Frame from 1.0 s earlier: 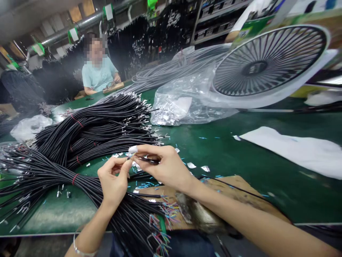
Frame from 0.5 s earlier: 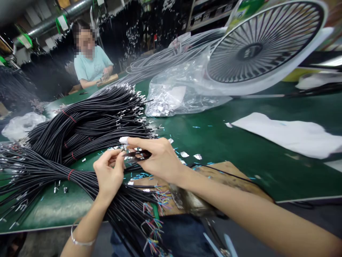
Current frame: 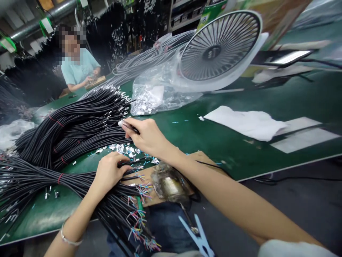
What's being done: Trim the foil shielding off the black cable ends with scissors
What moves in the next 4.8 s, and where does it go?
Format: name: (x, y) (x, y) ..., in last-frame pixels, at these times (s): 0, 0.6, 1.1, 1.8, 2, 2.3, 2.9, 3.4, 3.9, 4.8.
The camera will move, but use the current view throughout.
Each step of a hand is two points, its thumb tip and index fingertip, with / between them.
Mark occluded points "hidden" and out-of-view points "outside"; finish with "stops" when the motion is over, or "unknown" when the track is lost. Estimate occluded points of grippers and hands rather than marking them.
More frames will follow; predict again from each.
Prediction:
small black scissors: (131, 128) (130, 139) (130, 140) (119, 146) (121, 148) (125, 147) (126, 142) (126, 145) (132, 138) (125, 177)
black cable with foil end: hidden (122, 158) (105, 148) (99, 151) (101, 151) (102, 151) (107, 154) (109, 156) (105, 160) (111, 167)
left hand: (128, 165)/(129, 163) (126, 159)/(129, 158) (109, 147)/(109, 147) (101, 146)/(106, 156) (102, 147)/(107, 155) (105, 150)/(107, 151) (110, 154)/(111, 153) (111, 156)/(114, 157) (106, 157)/(112, 161) (119, 162)/(108, 181)
right hand: (124, 128)/(118, 129) (128, 140)/(121, 141) (124, 141)/(117, 141) (110, 146)/(105, 143) (110, 146)/(104, 147) (111, 146)/(106, 147) (108, 145)/(120, 155) (117, 151)/(125, 158) (120, 141)/(119, 144) (132, 165)/(123, 174)

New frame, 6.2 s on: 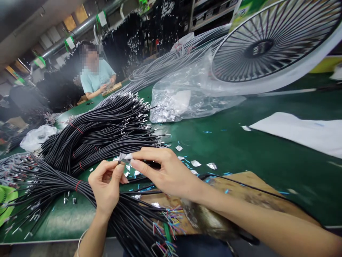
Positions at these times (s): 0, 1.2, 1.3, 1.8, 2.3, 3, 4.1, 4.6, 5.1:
small black scissors: (147, 163) (146, 162) (151, 157) (149, 163) (147, 161) (148, 168) (152, 158) (146, 192) (145, 156)
black cable with foil end: (119, 163) (120, 164) (123, 165) (128, 175) (129, 167) (117, 165) (121, 165) (133, 181) (123, 163)
left hand: (123, 164)/(124, 166) (126, 164)/(127, 167) (128, 165)/(127, 165) (129, 169)/(129, 190) (129, 169)/(132, 165) (119, 164)/(122, 165) (125, 165)/(128, 167) (143, 176)/(142, 188) (128, 165)/(129, 162)
right hand: (131, 160)/(126, 165) (130, 160)/(130, 163) (128, 162)/(133, 161) (129, 179)/(137, 178) (145, 162)/(145, 169) (133, 164)/(130, 177) (136, 159)/(134, 159) (146, 171)/(143, 182) (137, 150)/(142, 148)

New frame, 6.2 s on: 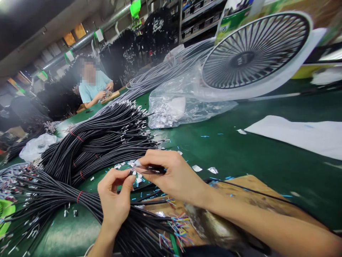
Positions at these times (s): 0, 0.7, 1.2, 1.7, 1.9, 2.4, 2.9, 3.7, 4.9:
small black scissors: (151, 170) (152, 156) (153, 168) (152, 175) (152, 175) (153, 173) (153, 168) (204, 117) (153, 169)
black cable with foil end: (129, 173) (124, 177) (121, 176) (121, 178) (121, 178) (121, 175) (131, 178) (129, 180) (120, 176)
left hand: (132, 175)/(134, 177) (127, 177)/(129, 181) (122, 174)/(128, 181) (122, 174)/(126, 191) (122, 175)/(126, 190) (122, 176)/(126, 179) (134, 177)/(134, 182) (131, 175)/(134, 193) (121, 175)/(122, 188)
right hand: (139, 165)/(138, 174) (136, 163)/(149, 178) (136, 171)/(134, 173) (134, 167)/(134, 184) (133, 167)/(135, 184) (136, 167)/(128, 170) (132, 166)/(145, 173) (170, 132)/(169, 141) (134, 166)/(130, 178)

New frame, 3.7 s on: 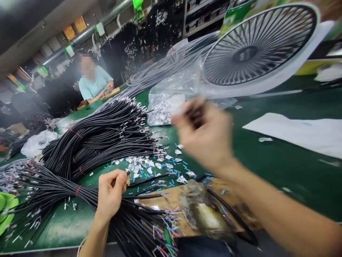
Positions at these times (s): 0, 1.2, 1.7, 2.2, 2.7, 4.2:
small black scissors: (196, 116) (147, 166) (147, 167) (147, 167) (148, 161) (150, 150)
black cable with foil end: (125, 176) (115, 172) (116, 171) (117, 171) (120, 172) (122, 171)
left hand: (126, 171)/(129, 188) (117, 171)/(117, 183) (119, 172)/(120, 178) (117, 173)/(120, 173) (120, 170)/(123, 180) (122, 169)/(124, 183)
right hand: (164, 130)/(163, 139) (129, 162)/(125, 174) (130, 162)/(126, 174) (130, 162)/(125, 171) (130, 162)/(136, 169) (135, 144)/(142, 157)

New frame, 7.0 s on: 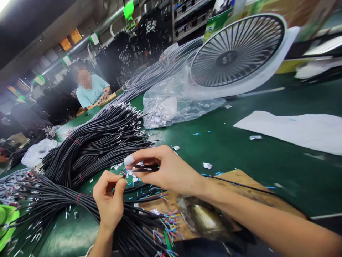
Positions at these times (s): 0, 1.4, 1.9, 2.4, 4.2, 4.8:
small black scissors: (145, 168) (151, 152) (136, 170) (139, 174) (144, 186) (152, 177)
black cable with foil end: (122, 177) (127, 169) (114, 174) (117, 175) (135, 189) (135, 186)
left hand: (124, 177)/(121, 189) (133, 171)/(131, 164) (119, 171)/(121, 183) (121, 176)/(124, 178) (143, 194)/(147, 199) (136, 186)/(140, 202)
right hand: (132, 174)/(124, 165) (142, 150)/(129, 146) (127, 172)/(120, 165) (126, 173)/(121, 170) (151, 181)/(144, 187) (139, 185)/(149, 192)

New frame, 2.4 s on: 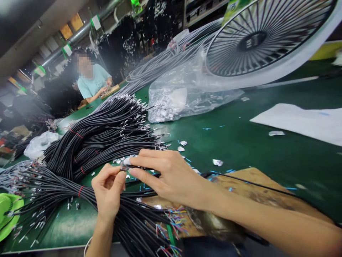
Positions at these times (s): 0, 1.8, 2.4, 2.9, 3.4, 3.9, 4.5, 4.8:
small black scissors: (143, 169) (148, 182) (157, 172) (154, 179) (148, 159) (150, 177) (147, 199) (140, 166)
black cable with foil end: (120, 170) (137, 184) (139, 181) (139, 187) (131, 175) (127, 180) (117, 165) (116, 163)
left hand: (124, 170)/(126, 173) (146, 189)/(150, 194) (140, 182)/(143, 198) (142, 188)/(143, 204) (129, 177)/(136, 180) (126, 175)/(132, 190) (120, 162)/(122, 175) (118, 163)/(122, 168)
right hand: (130, 168)/(124, 165) (155, 177)/(148, 182) (143, 181)/(154, 188) (144, 195)/(159, 196) (130, 156)/(156, 172) (132, 184)/(141, 193) (149, 178)/(153, 187) (136, 168)/(130, 154)

